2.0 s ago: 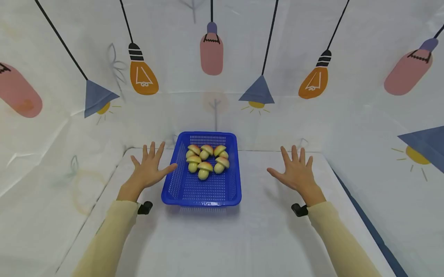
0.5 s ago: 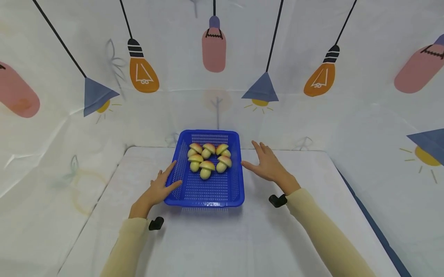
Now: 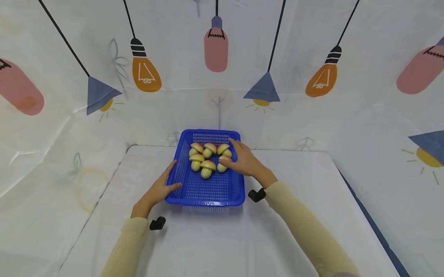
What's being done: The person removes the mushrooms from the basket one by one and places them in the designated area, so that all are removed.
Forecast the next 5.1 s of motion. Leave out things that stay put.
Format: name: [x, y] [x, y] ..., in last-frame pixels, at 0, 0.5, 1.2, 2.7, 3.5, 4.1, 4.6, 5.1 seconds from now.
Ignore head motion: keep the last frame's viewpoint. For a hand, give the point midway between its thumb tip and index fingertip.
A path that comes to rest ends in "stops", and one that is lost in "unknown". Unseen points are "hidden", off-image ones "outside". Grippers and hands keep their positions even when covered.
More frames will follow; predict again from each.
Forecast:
yellow toy mushroom with reddish cap: [207, 168] [207, 168] [207, 168] [203, 170] [203, 169] [205, 167] [209, 162] [212, 159]
right hand: [226, 149] [211, 151] [206, 154] [203, 167] [203, 166] [204, 163] [208, 159] [211, 155]

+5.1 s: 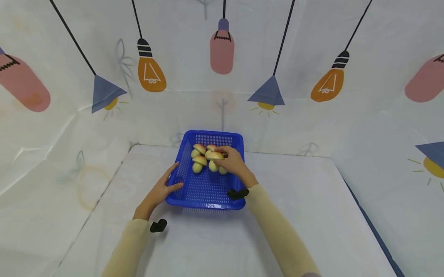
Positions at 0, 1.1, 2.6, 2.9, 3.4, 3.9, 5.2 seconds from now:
yellow toy mushroom with reddish cap: [215, 161] [236, 156] [258, 171] [260, 173] [262, 178] stops
right hand: [214, 157] [237, 151] [262, 168] [264, 170] [266, 174] stops

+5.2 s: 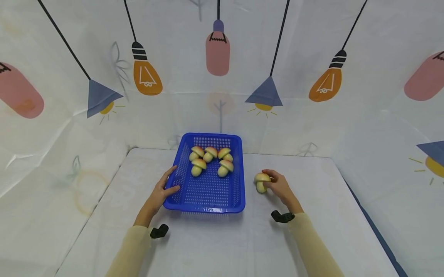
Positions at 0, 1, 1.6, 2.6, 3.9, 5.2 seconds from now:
right hand: [264, 179] [266, 176] [267, 168] [242, 143] [204, 157] [196, 166]

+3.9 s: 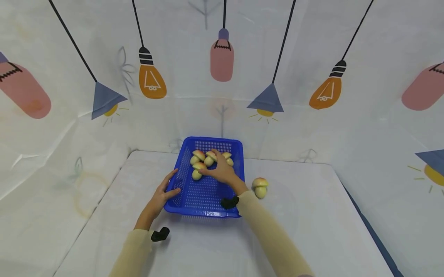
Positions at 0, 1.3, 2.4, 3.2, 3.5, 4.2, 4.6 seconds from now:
yellow toy mushroom with reddish cap: [198, 171] [198, 171] [193, 173] [191, 176] [191, 177] [192, 178] [196, 173]
right hand: [206, 160] [198, 169] [194, 170] [193, 173] [193, 175] [192, 175] [196, 170]

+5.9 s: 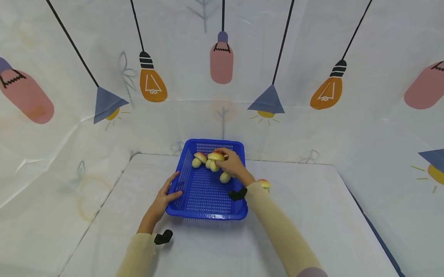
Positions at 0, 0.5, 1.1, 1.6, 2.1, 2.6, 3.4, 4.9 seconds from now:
yellow toy mushroom with reddish cap: [215, 161] [218, 158] [226, 160] [236, 164] [252, 170] [261, 176] [279, 184] [276, 190]
right hand: [215, 158] [218, 155] [227, 158] [238, 160] [255, 167] [265, 173] [284, 182] [280, 187]

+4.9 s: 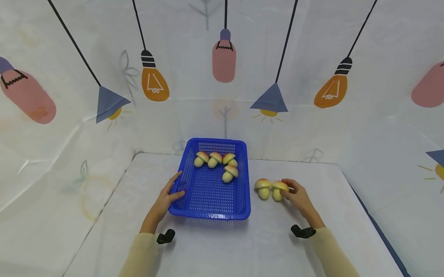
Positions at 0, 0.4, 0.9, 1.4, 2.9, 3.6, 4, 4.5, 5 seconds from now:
yellow toy mushroom with reddish cap: [263, 189] [263, 189] [260, 189] [256, 191] [257, 219] stops
right hand: [283, 187] [282, 190] [278, 190] [275, 189] [277, 189] [279, 187] [276, 186] [264, 197] [255, 215]

